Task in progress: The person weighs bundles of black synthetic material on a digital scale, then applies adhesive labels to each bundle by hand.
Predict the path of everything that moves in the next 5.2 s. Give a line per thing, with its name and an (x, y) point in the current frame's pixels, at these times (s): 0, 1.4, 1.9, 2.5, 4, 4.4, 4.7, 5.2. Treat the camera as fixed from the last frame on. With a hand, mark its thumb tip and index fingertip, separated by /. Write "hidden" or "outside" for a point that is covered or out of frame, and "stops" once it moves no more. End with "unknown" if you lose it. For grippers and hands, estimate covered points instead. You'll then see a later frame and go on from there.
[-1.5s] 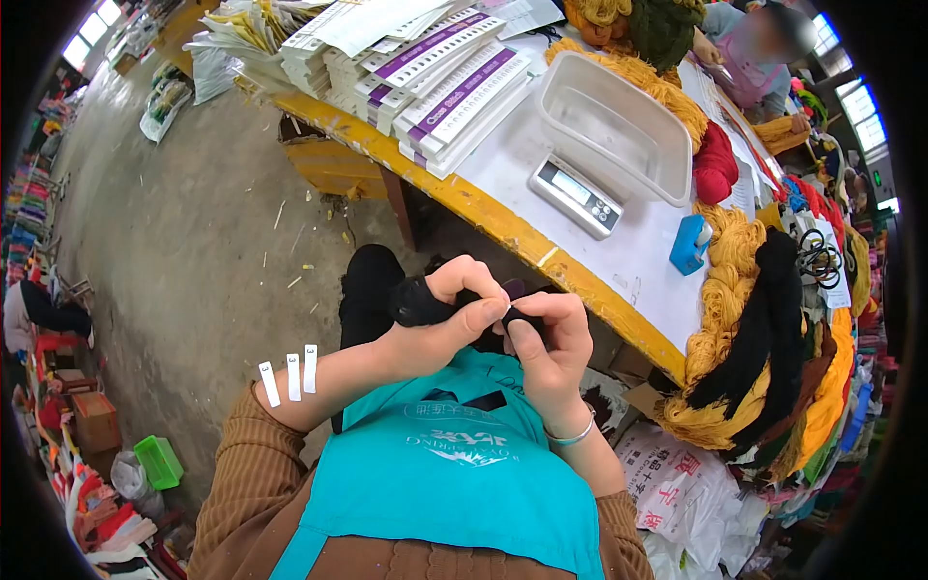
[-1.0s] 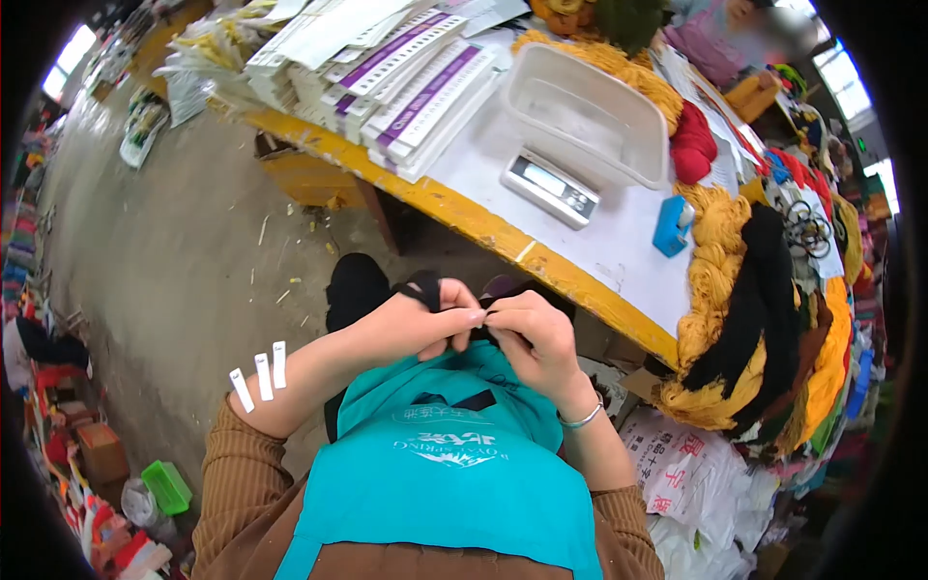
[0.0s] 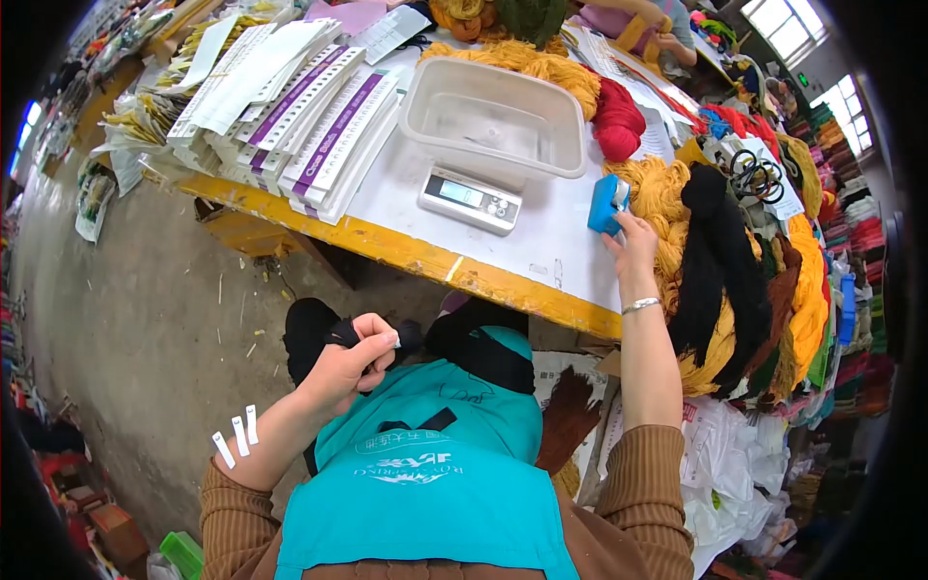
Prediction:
thin black yarn bundle: (407, 336) (403, 322) (411, 323) (450, 357) (202, 105) outside (496, 107) (497, 133)
small white label: (396, 341) (400, 323) (407, 332) (426, 356) hidden hidden hidden hidden
left hand: (392, 337)/(386, 346) (389, 317)/(394, 326) (394, 334)/(389, 324) (381, 373)/(394, 339) (286, 335)/(310, 286) (316, 341)/(342, 314) (332, 350)/(347, 334) (369, 343)/(378, 330)
right hand: (618, 212)/(619, 214) (407, 323)/(406, 319) (420, 318)/(421, 288) (545, 393)/(554, 388) unknown

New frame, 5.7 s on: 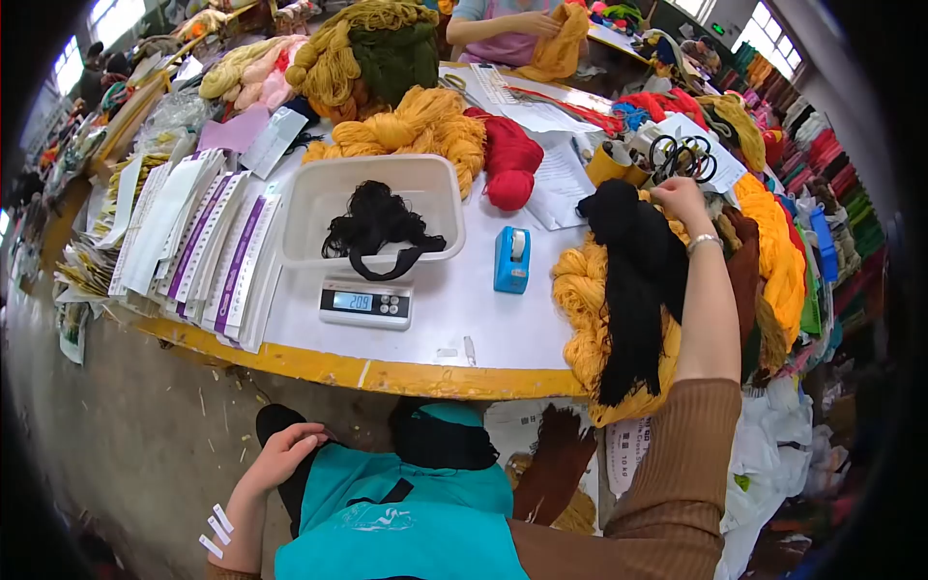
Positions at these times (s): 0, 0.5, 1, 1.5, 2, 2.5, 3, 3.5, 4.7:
thick black yarn hank: (626, 297) (626, 297) (614, 298) (632, 270) (253, 450) (218, 434) (274, 436) (281, 458) (247, 443)
long black yarn hank: (668, 268) (674, 216) (657, 328) stops
left hand: (315, 441)/(323, 430) (329, 439)/(336, 429) (341, 442)/(347, 431) (335, 431)/(341, 410) (250, 463)/(222, 421) (186, 417)/(195, 395) (233, 439)/(235, 420) (267, 453)/(273, 433) (235, 464)/(245, 428)
right hand: (652, 187)/(659, 195) (684, 202)/(681, 169) (601, 209)/(593, 199) (666, 220)/(680, 187) (298, 453)/(258, 441) (253, 392)/(250, 376) (318, 424)/(288, 394) (283, 452)/(269, 422) (274, 433)/(256, 413)

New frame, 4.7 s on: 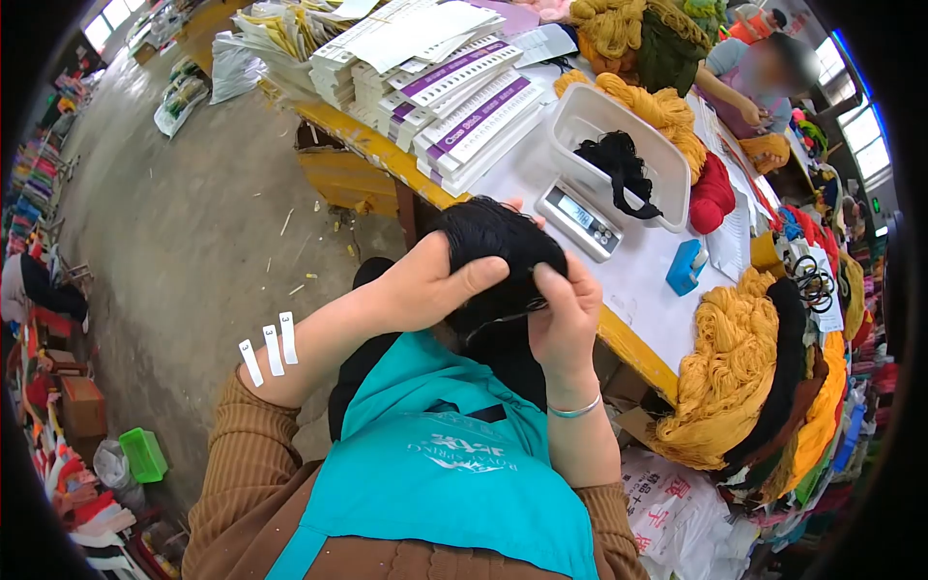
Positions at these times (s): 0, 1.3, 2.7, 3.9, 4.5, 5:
thick black yarn hank: (497, 261) (503, 286) (510, 306) (510, 305) (682, 429) (761, 354)
small bunch of black yarn strands: hidden hidden hidden (308, 210) (197, 284) (212, 285)
left hand: (509, 270)/(531, 243) (499, 254)/(509, 268) (504, 278)/(514, 284) (262, 178)/(258, 192) (117, 234)/(126, 242) (170, 247)/(174, 254)
right hand: (540, 268)/(527, 239) (547, 275)/(531, 272) (546, 293)/(536, 290) (749, 396)/(744, 406) (790, 400)/(776, 399) unknown

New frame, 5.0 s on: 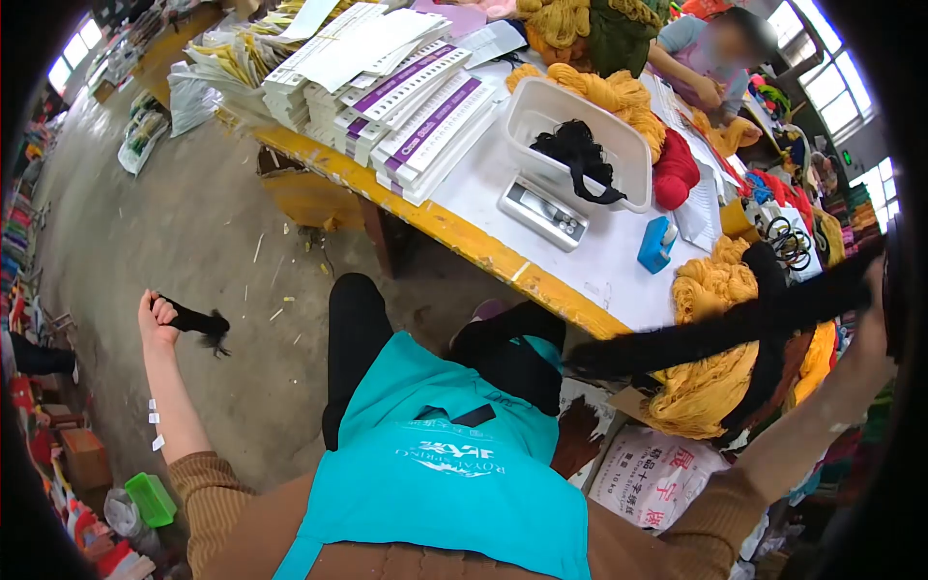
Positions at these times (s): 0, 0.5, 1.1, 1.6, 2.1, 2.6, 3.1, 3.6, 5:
thick black yarn hank: (740, 322) (643, 51) (577, 142) stops
small bunch of black yarn strands: (193, 320) (257, 326) (250, 337) (277, 319) (298, 345) (309, 283) (407, 277) (391, 271) (231, 411)
left hand: (147, 288)/(152, 295) (186, 299)/(190, 308) (202, 309)/(207, 316) (250, 296)/(253, 307) (285, 322)/(276, 349) (321, 263)/(348, 266) (410, 243)/(446, 238) (411, 265)/(424, 245) (180, 393)/(185, 395)

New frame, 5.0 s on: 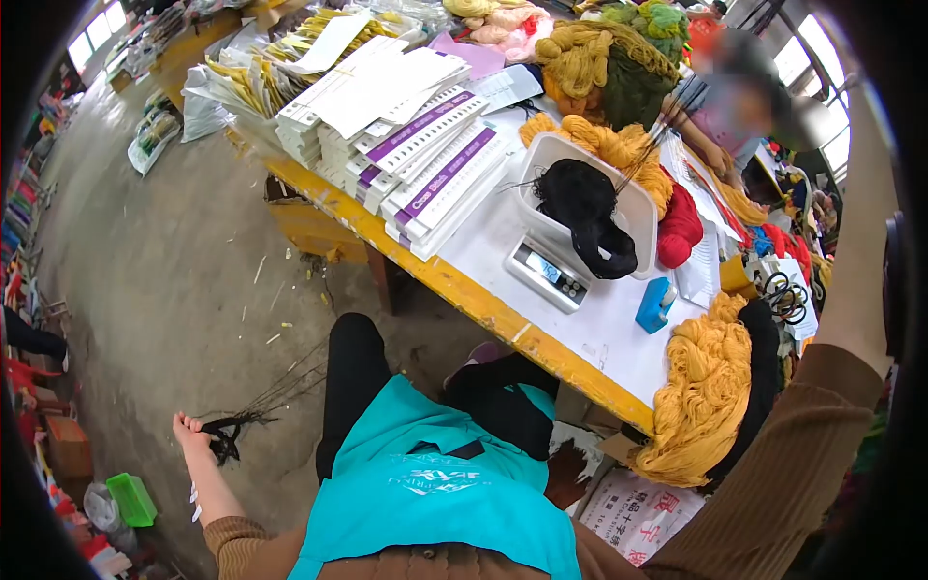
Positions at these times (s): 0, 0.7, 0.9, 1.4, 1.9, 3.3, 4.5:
thick black yarn hank: (586, 210) (586, 210) (586, 210) (583, 207) (627, 176) (477, 377) (478, 388)
small bunch of black yarn strands: (223, 432) (256, 396) (258, 387) (256, 388) (270, 380) (356, 345) (356, 345)
small white label: hidden hidden hidden hidden hidden (323, 399) (494, 391)
left hand: (174, 410)/(180, 413) (195, 391)/(200, 393) (201, 379)/(206, 382) (206, 369)/(210, 373) (217, 357)/(221, 363) (498, 384)/(472, 406) (483, 382)/(474, 400)

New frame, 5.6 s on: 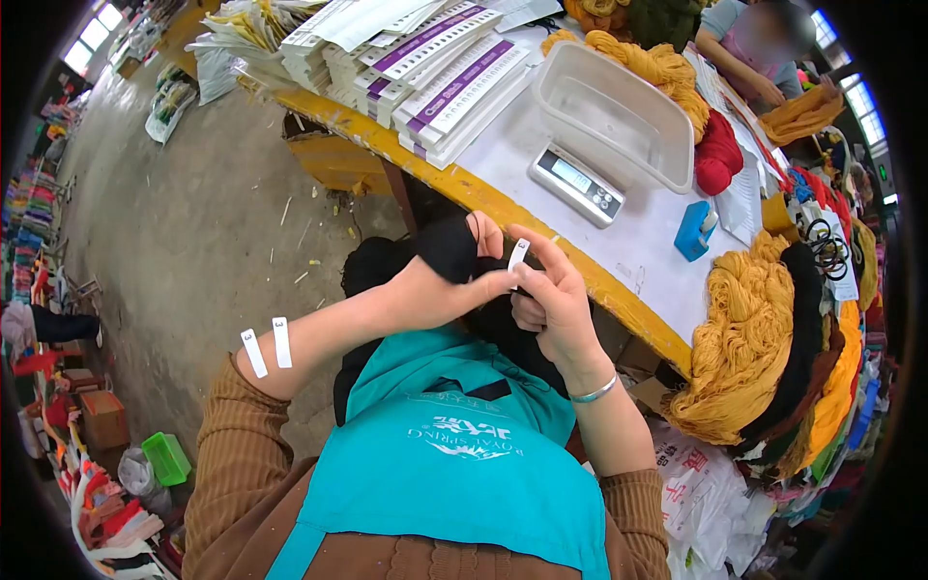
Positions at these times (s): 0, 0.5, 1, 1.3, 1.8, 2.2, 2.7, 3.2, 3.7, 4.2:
thick black yarn hank: (471, 261) (486, 283) (462, 278) (438, 305) (469, 273) (504, 291) (499, 291) (501, 291) (501, 287) (492, 280)
small white label: (518, 257) (507, 311) (520, 294) (519, 299) (508, 293) (519, 300) (506, 291) (504, 294) (507, 292) (508, 279)
left hand: (507, 275)/(494, 261) (507, 301)/(502, 304) (517, 295)/(522, 287) (510, 316)/(514, 299) (504, 282)/(504, 286) (513, 299)/(502, 305) (500, 291)/(491, 296) (496, 293)/(489, 296) (497, 290)/(492, 294) (496, 280)/(497, 283)
right hand: (521, 269)/(511, 237) (533, 328)/(520, 294) (525, 308)/(530, 303) (534, 302)/(533, 273) (508, 307)/(523, 299) (615, 276)/(615, 264) (704, 234)/(703, 239) (706, 241)/(705, 247) (698, 247)/(696, 253) (664, 262)/(660, 263)

